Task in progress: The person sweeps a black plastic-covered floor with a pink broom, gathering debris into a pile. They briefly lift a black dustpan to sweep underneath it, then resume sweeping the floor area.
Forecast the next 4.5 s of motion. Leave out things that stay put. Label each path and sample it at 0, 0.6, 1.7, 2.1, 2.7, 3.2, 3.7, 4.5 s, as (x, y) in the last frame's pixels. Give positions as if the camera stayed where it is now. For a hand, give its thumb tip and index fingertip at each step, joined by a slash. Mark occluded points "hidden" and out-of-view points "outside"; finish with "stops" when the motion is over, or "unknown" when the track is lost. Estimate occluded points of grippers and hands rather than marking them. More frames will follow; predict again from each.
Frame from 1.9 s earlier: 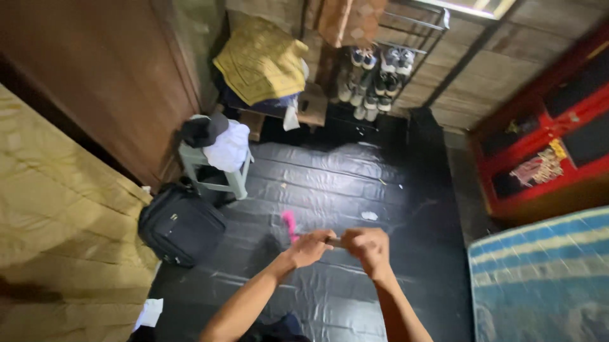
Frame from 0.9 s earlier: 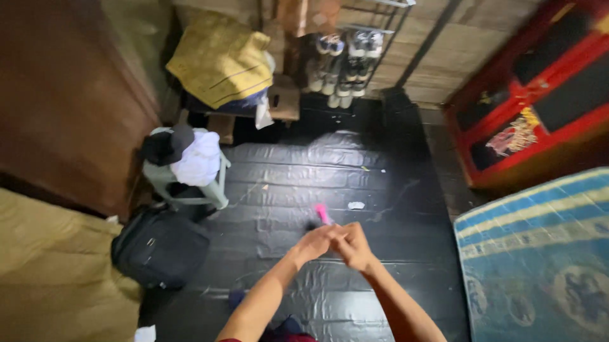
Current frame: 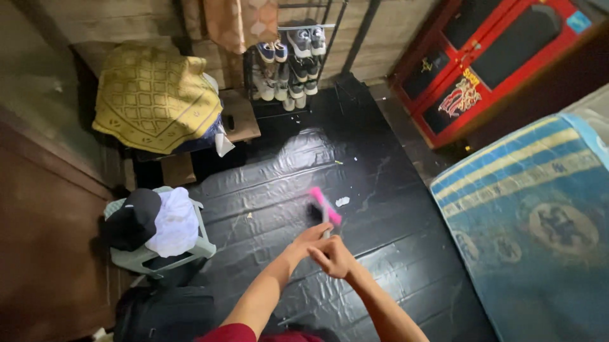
pink broom with grey handle: (326, 219) (252, 198) (243, 85) (224, 83) (282, 80) (292, 93) (360, 115) (278, 127)
left hand: (324, 239)/(331, 234) (279, 204)/(283, 201) (221, 168)/(220, 166) (196, 149)/(198, 150) (208, 145)/(209, 146) (259, 152)/(259, 152) (333, 156)/(338, 147) (286, 158)/(288, 158)
right hand: (308, 246)/(327, 262) (313, 170)/(318, 188) (295, 55)/(291, 68) (257, 55)/(261, 72) (338, 46)/(334, 58) (333, 93)/(330, 104) (411, 119)/(404, 134) (286, 130)/(288, 141)

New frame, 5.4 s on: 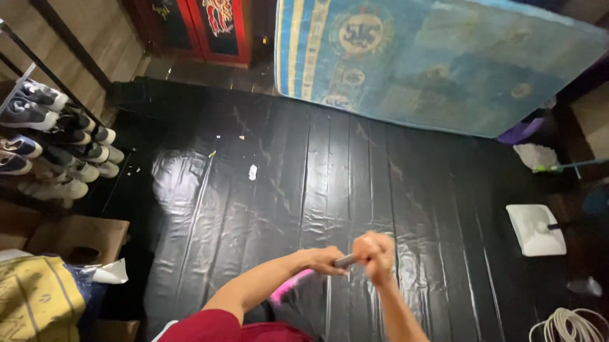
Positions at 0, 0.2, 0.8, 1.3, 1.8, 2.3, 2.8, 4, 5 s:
pink broom with grey handle: (314, 271) (296, 255) (341, 261) (311, 229) (411, 283) (332, 231) (335, 170) (327, 141) (296, 131)
left hand: (347, 275)/(343, 270) (317, 265)/(321, 266) (366, 268)/(363, 267) (323, 245)/(328, 243) (436, 281)/(418, 272) (339, 248)/(341, 251) (369, 202)/(358, 198) (363, 172)/(360, 170) (313, 167)/(317, 165)
right hand: (364, 242)/(371, 260) (346, 266)/(344, 284) (423, 264)/(425, 283) (368, 264)/(372, 280) (478, 250)/(474, 274) (369, 254)/(378, 266) (420, 191)/(408, 202) (396, 143)/(392, 156) (332, 168)/(325, 169)

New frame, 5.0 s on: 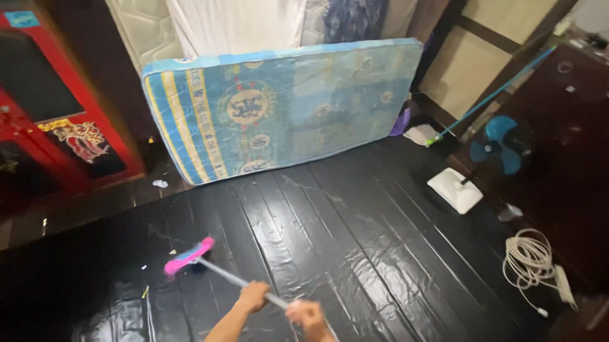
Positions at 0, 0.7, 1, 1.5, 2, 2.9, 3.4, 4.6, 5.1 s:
pink broom with grey handle: (233, 278) (317, 254) (275, 241) (303, 224) (235, 228) (188, 192) (131, 244) (57, 293) outside
left hand: (272, 300)/(273, 293) (340, 259)/(340, 246) (298, 255)/(301, 253) (339, 223)/(329, 225) (262, 241)/(266, 237) (217, 204)/(220, 202) (168, 218)/(165, 221) (121, 265)/(117, 275) outside
right hand: (295, 309)/(288, 315) (351, 230)/(352, 248) (324, 235)/(331, 249) (357, 181)/(364, 198) (271, 216)/(279, 233) (207, 170)/(223, 175) (141, 156)/(163, 171) (67, 281)/(97, 262) outside

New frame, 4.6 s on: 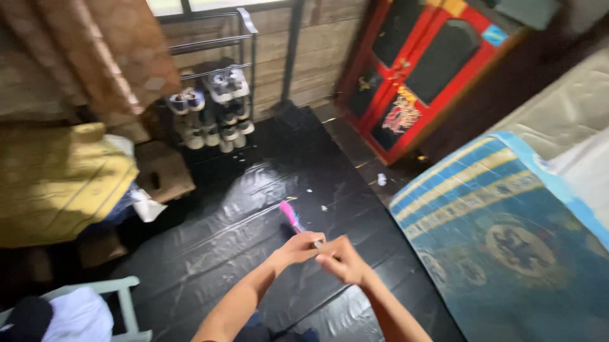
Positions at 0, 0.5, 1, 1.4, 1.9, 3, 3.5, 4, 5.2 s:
pink broom with grey handle: (300, 230) (182, 273) (296, 219) (310, 174) (270, 185) (235, 110) (276, 116) (338, 101) (350, 113)
left hand: (325, 254)/(316, 252) (236, 262)/(235, 258) (321, 242)/(319, 242) (330, 197)/(326, 197) (296, 197)/(298, 191) (201, 270)/(199, 271) (239, 217)/(237, 216) (281, 211)/(278, 210) (292, 192)/(289, 192)
right hand: (315, 257)/(332, 266) (245, 228)/(246, 243) (304, 237)/(322, 247) (347, 168)/(353, 185) (316, 161)/(321, 172) (262, 88)/(267, 101) (306, 103)/(311, 115) (374, 69)/(377, 83) (382, 96)/(382, 106)

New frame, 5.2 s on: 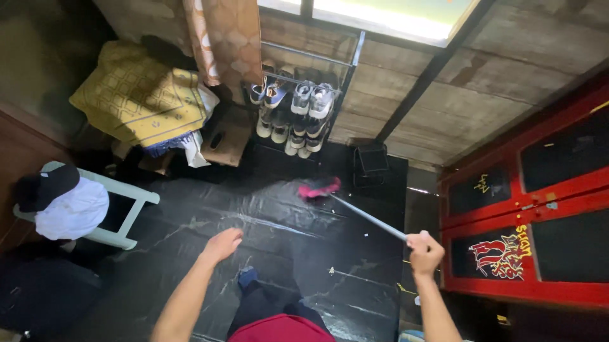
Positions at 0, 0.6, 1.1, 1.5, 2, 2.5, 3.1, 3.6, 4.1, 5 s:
pink broom with grey handle: (362, 214) (292, 165) (295, 188) (386, 244) (339, 175) (323, 192) (262, 204) (328, 290) (303, 265) (397, 239)
left hand: (241, 239)/(243, 236) (203, 253)/(204, 249) (192, 283)/(193, 282) (287, 237)/(289, 235) (274, 210)/(276, 210) (323, 228)/(346, 211) (297, 250)/(292, 243) (330, 318)/(338, 314) (321, 309)/(323, 296) (370, 270)/(373, 264)
right hand: (419, 227)/(407, 239) (347, 156)/(339, 173) (342, 185)/(337, 205) (443, 239)/(437, 261) (401, 190)/(385, 197) (359, 202)/(349, 224) (338, 247)/(322, 261) (319, 314)/outside outside (376, 230)/(366, 248)

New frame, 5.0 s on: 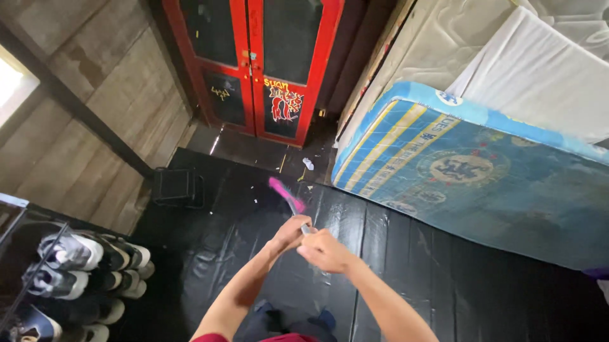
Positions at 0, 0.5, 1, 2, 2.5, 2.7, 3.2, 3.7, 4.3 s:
pink broom with grey handle: (295, 212) (230, 253) (309, 181) (294, 152) (286, 161) (275, 163) (259, 142) (236, 127) (239, 143)
left hand: (314, 233)/(309, 229) (270, 248)/(272, 240) (323, 196)/(326, 190) (224, 203)/(225, 201) (198, 213)/(199, 211) (181, 231)/(183, 229) (182, 222)/(183, 221) (179, 208)/(178, 207) (199, 212)/(199, 213)
right hand: (299, 247)/(314, 258) (287, 210)/(297, 234) (333, 176)/(344, 193) (285, 126)/(291, 134) (278, 149)/(283, 151) (266, 154)/(271, 157) (274, 93)/(275, 103) (234, 92)/(238, 102) (228, 138)/(234, 144)

